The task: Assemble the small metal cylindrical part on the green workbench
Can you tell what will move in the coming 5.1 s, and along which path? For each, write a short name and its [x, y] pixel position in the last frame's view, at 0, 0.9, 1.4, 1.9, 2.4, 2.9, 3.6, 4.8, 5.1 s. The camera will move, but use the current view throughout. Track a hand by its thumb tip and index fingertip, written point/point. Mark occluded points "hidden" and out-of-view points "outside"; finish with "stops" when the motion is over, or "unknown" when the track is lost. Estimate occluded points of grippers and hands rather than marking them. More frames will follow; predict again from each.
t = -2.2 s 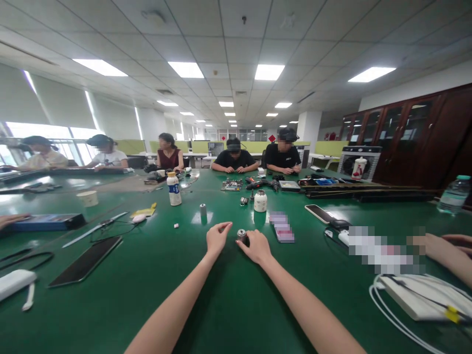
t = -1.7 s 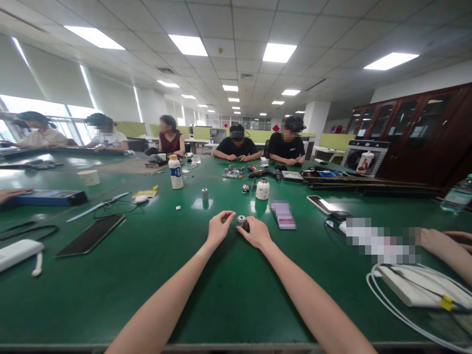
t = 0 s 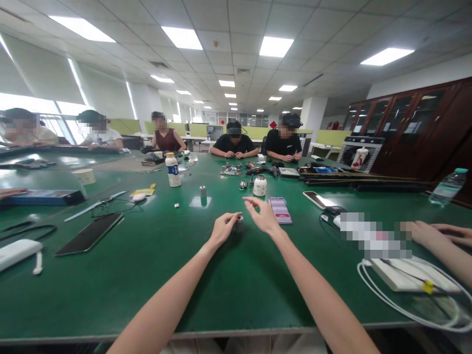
left hand: [238, 216]/[242, 214] [245, 230]/[244, 219] [244, 232]/[242, 218] [244, 232]/[243, 218] [246, 231]/[250, 224] [257, 206]/[255, 203] [242, 218]/[242, 217] [242, 217]/[244, 216] [240, 217]/[245, 214]
right hand: [251, 204]/[244, 199] [255, 219]/[255, 220] [254, 214]/[251, 211] [244, 217]/[237, 214] [243, 222]/[240, 211] [239, 227]/[239, 221] [236, 228]/[240, 224] [238, 228]/[239, 221] [240, 229]/[239, 218]

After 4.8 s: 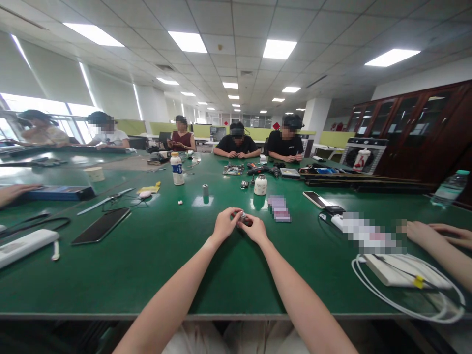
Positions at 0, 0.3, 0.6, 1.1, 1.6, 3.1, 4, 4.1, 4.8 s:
small metal cylindrical part: [245, 220] [244, 220] [239, 218] [241, 217] [237, 215] [244, 218] stops
left hand: [241, 213]/[243, 213] [239, 213]/[244, 210] [243, 225]/[243, 211] [244, 225]/[244, 215] [239, 222]/[237, 212] [243, 221]/[243, 210] [220, 217]/[218, 219] [220, 218]/[219, 219] [241, 214]/[243, 214]
right hand: [238, 224]/[239, 217] [239, 224]/[239, 214] [244, 213]/[240, 212] [251, 209]/[249, 210] [256, 223]/[255, 221] [248, 212]/[246, 213] [238, 225]/[242, 218] stops

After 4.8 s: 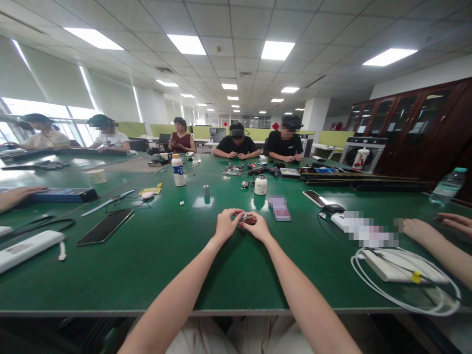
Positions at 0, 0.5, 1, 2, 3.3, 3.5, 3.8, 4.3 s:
left hand: [242, 214]/[244, 214] [246, 225]/[243, 217] [245, 222]/[242, 217] [245, 223]/[244, 214] [226, 218]/[225, 218] [232, 209]/[233, 208] [243, 213]/[244, 212] [245, 224]/[243, 214]
right hand: [240, 225]/[243, 217] [246, 215]/[242, 213] [255, 216]/[255, 217] [246, 214]/[241, 208] [239, 225]/[242, 217] [239, 226]/[242, 217] [240, 225]/[241, 216] [245, 214]/[241, 211]

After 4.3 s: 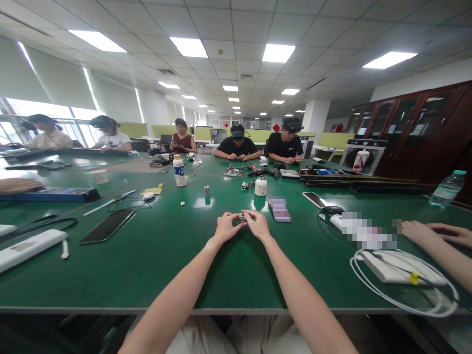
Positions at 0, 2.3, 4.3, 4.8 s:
left hand: [245, 224]/[243, 215] [237, 203]/[237, 204] unknown
right hand: [245, 215]/[241, 211] [240, 225]/[243, 218] [245, 196]/[242, 189] [242, 213]/[239, 212]

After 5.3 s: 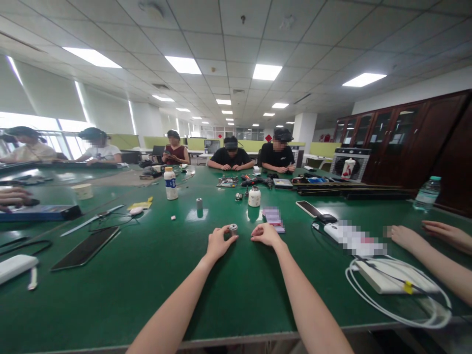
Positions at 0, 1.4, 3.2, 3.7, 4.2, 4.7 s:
right hand: [252, 242]/[252, 238] [247, 222]/[247, 219] [234, 244]/[233, 231] [235, 227]/[234, 226] [251, 235]/[250, 234] [245, 223]/[243, 221]

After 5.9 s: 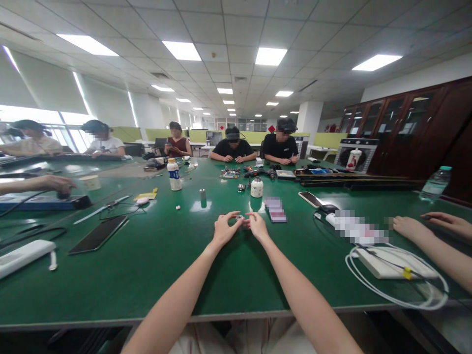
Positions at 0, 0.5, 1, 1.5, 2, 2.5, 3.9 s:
left hand: [241, 220]/[240, 214] [219, 212]/[219, 212] [240, 216]/[241, 216] [239, 216]/[241, 215] [242, 228]/[241, 219] [242, 228]/[239, 220] [239, 217]/[237, 215]
right hand: [248, 216]/[244, 216] [236, 230]/[238, 221] [235, 230]/[237, 221] [236, 230]/[237, 221] [240, 217]/[237, 215] [254, 229]/[253, 225] [243, 217]/[239, 215]

